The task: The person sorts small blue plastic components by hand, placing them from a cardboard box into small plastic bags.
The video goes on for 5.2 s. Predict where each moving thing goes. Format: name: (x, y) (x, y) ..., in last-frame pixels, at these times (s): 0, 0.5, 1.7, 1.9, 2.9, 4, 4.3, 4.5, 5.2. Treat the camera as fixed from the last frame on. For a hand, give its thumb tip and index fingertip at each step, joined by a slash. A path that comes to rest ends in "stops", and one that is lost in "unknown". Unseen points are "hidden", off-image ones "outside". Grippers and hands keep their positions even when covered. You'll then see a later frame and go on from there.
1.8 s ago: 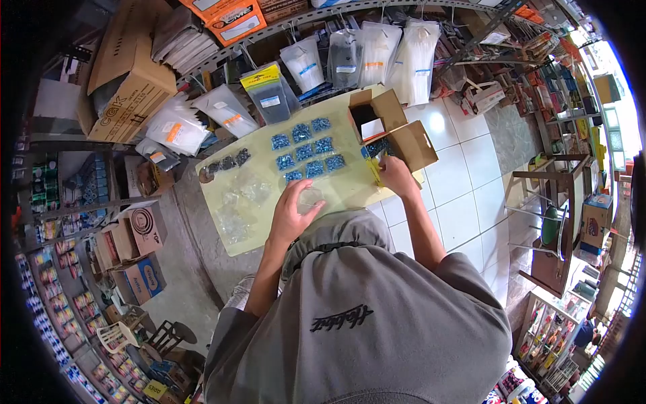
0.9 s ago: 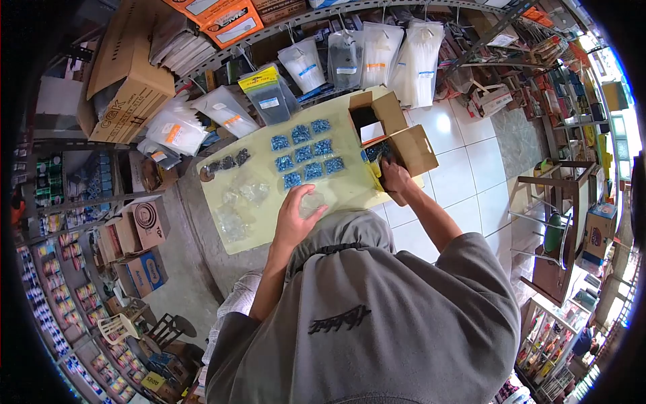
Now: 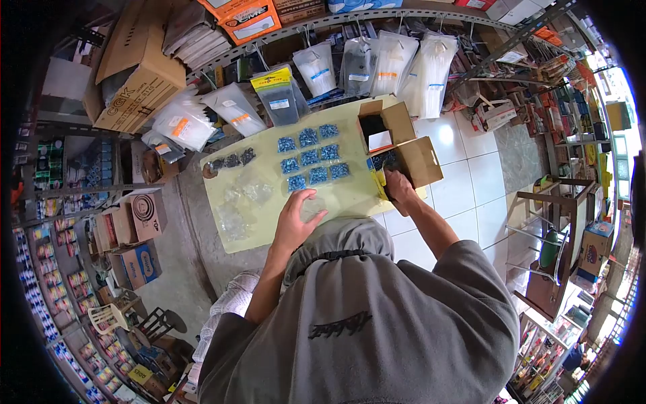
clear supply bag with yellow header: (381, 179) (382, 178) (390, 167) (390, 166) (391, 166) (384, 169) (385, 166) (381, 171) (378, 178)
right hand: (387, 180)/(386, 175) (383, 180)/(383, 171) (396, 164)/(388, 163) (394, 163)/(386, 161) (394, 176)/(389, 170) (385, 175)/(388, 174) (389, 173)/(392, 173) (391, 175)/(392, 174) (317, 214)/(313, 202)

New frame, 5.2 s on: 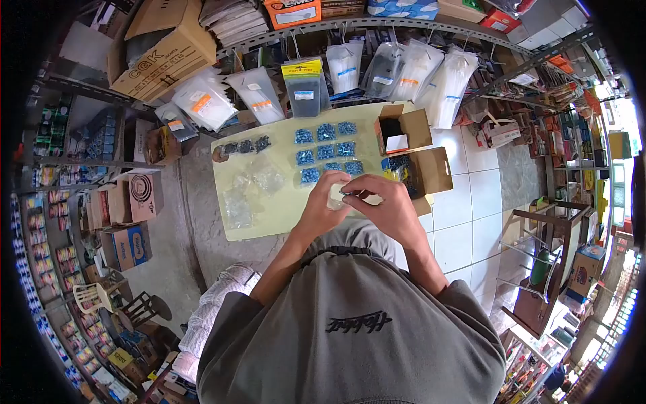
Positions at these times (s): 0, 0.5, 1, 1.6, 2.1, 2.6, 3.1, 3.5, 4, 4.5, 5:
pinch of small blue components: (347, 193) (338, 196) (327, 199) (324, 198) hidden hidden hidden hidden hidden hidden hidden
pinch of small blue components: hidden hidden hidden hidden (364, 194) (348, 196) hidden hidden hidden hidden hidden
left hand: (349, 202)/(348, 179) (355, 201)/(349, 183) (344, 203)/(336, 185) (340, 201)/(332, 185) (361, 204)/(359, 181) (362, 206)/(359, 183) (359, 204)/(352, 186) (350, 205)/(345, 188) (349, 204)/(342, 188) (347, 204)/(340, 187) (344, 203)/(336, 185)
right hand: (349, 201)/(347, 189) (407, 179)/(406, 172) (400, 189)/(399, 187) (403, 187)/(405, 180) (373, 199)/(372, 190) (370, 205)/(368, 190) (407, 189)/(405, 184) (400, 184)/(400, 185) (398, 182)/(398, 184) stops

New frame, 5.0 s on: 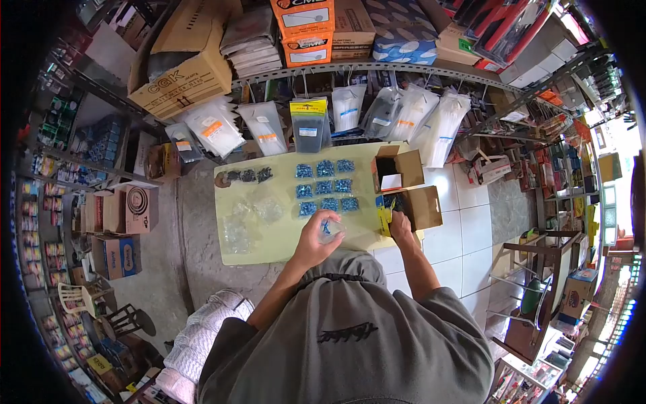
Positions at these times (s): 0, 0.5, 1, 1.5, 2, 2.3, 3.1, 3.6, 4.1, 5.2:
left hand: (342, 235)/(335, 219) (342, 230)/(335, 214) (347, 233)/(341, 211) (346, 237)/(340, 215) (348, 236)/(343, 219) (351, 236)/(346, 219) (346, 234)/(340, 217) (344, 234)/(338, 218) (346, 233)/(341, 217) (351, 233)/(346, 212)
right hand: (389, 217)/(389, 219) (398, 214)/(402, 211) (345, 226)/(341, 217) (341, 233)/(337, 221) (407, 198)/(405, 189) (403, 219)/(402, 220) (395, 213)/(395, 213) (394, 216)/(397, 214) (402, 217)/(407, 214) (354, 231)/(352, 217)

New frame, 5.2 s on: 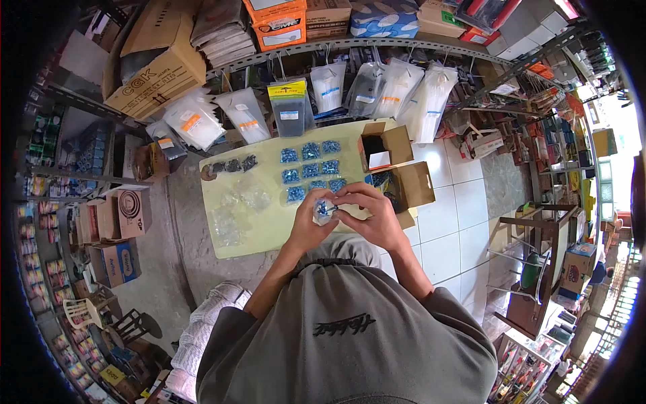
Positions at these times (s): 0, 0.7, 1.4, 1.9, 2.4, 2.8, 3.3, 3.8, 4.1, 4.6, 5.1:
small clear plastic bag: (325, 210) (319, 212) (318, 212) (308, 214) (316, 212) (320, 212) (325, 215) (323, 215) (316, 214) (320, 214) (322, 215)
left hand: (338, 216)/(331, 194) (332, 218)/(326, 201) (333, 216)/(324, 199) (322, 217)/(313, 201) (330, 215)/(321, 199) (333, 216)/(326, 197) (337, 221)/(334, 196) (335, 219)/(328, 203) (330, 218)/(322, 202) (333, 219)/(326, 203) (335, 220)/(327, 203)
right hand: (339, 214)/(336, 199) (385, 196)/(386, 193) (383, 195)/(385, 192) (386, 192)/(389, 188) (407, 192)/(405, 190) (358, 200)/(352, 193) (340, 220)/(332, 202) (386, 182)/(379, 180) (383, 191)/(381, 188) (354, 214)/(356, 206) (388, 191)/(387, 179)

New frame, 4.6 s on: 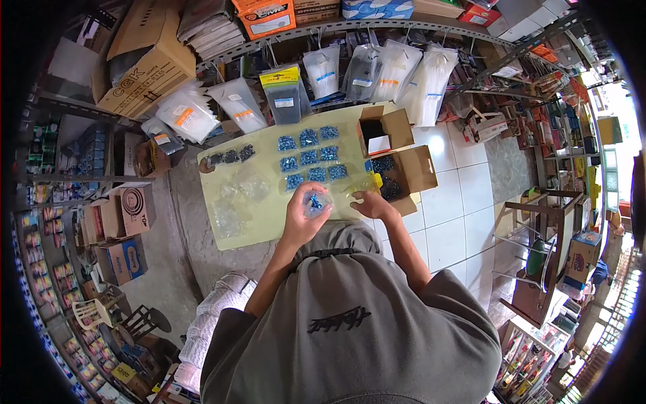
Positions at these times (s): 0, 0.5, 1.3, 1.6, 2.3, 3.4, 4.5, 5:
bunch of small blue components: hidden hidden hidden hidden (354, 179) (324, 193) (321, 191) hidden
right hand: (354, 201)/(356, 192) (389, 176)/(388, 164) (381, 177)/(384, 170) (384, 176)/(383, 173) (358, 180)/(361, 171) (332, 198)/(331, 189) (330, 200)/(328, 189) (376, 162)/(373, 155)

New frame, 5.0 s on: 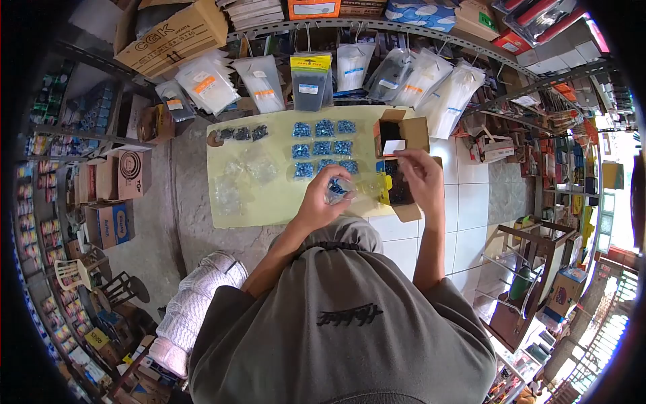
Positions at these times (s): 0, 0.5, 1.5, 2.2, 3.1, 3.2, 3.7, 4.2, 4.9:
small clear plastic bag: (338, 189) (337, 191) (339, 188) (342, 190) (335, 186) (333, 184) (335, 184) (334, 185) (299, 178)
bunch of small blue components: hidden hidden (408, 165) (352, 182) (368, 174) (367, 172) (342, 179) (342, 179) hidden
left hand: (350, 196)/(347, 176) (349, 198)/(344, 180) (350, 195)/(348, 177) (353, 199)/(350, 174) (350, 192)/(346, 173) (348, 190)/(342, 170) (349, 191)/(342, 168) (347, 192)/(341, 170) (313, 182)/(303, 165)
right hand: (399, 164)/(397, 157) (393, 176)/(395, 161) (413, 167)/(414, 166) (355, 187)/(360, 183) (372, 176)/(377, 172) (371, 175)/(376, 170) (348, 185)/(351, 178) (350, 186)/(352, 180) (332, 176)/(333, 168)

